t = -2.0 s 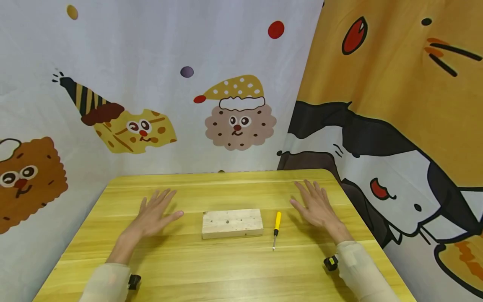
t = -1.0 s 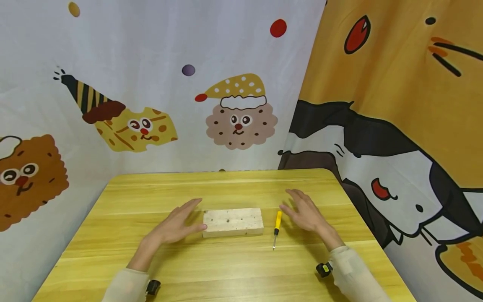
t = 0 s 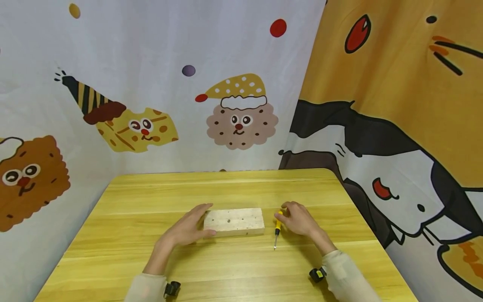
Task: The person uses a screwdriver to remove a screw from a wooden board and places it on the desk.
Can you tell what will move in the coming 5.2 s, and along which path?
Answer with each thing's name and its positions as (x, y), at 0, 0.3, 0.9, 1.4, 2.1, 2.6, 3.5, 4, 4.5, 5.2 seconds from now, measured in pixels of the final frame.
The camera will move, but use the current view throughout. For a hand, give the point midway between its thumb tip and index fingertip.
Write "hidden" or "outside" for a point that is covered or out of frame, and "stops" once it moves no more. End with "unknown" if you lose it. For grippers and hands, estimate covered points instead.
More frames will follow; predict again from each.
yellow-handled screwdriver: (278, 229) (277, 230) (279, 230) (278, 228) (259, 203) (244, 205) (234, 205) stops
right hand: (279, 212) (278, 216) (277, 217) (277, 215) (264, 193) (247, 195) (236, 197) (234, 198) (233, 202) (233, 203)

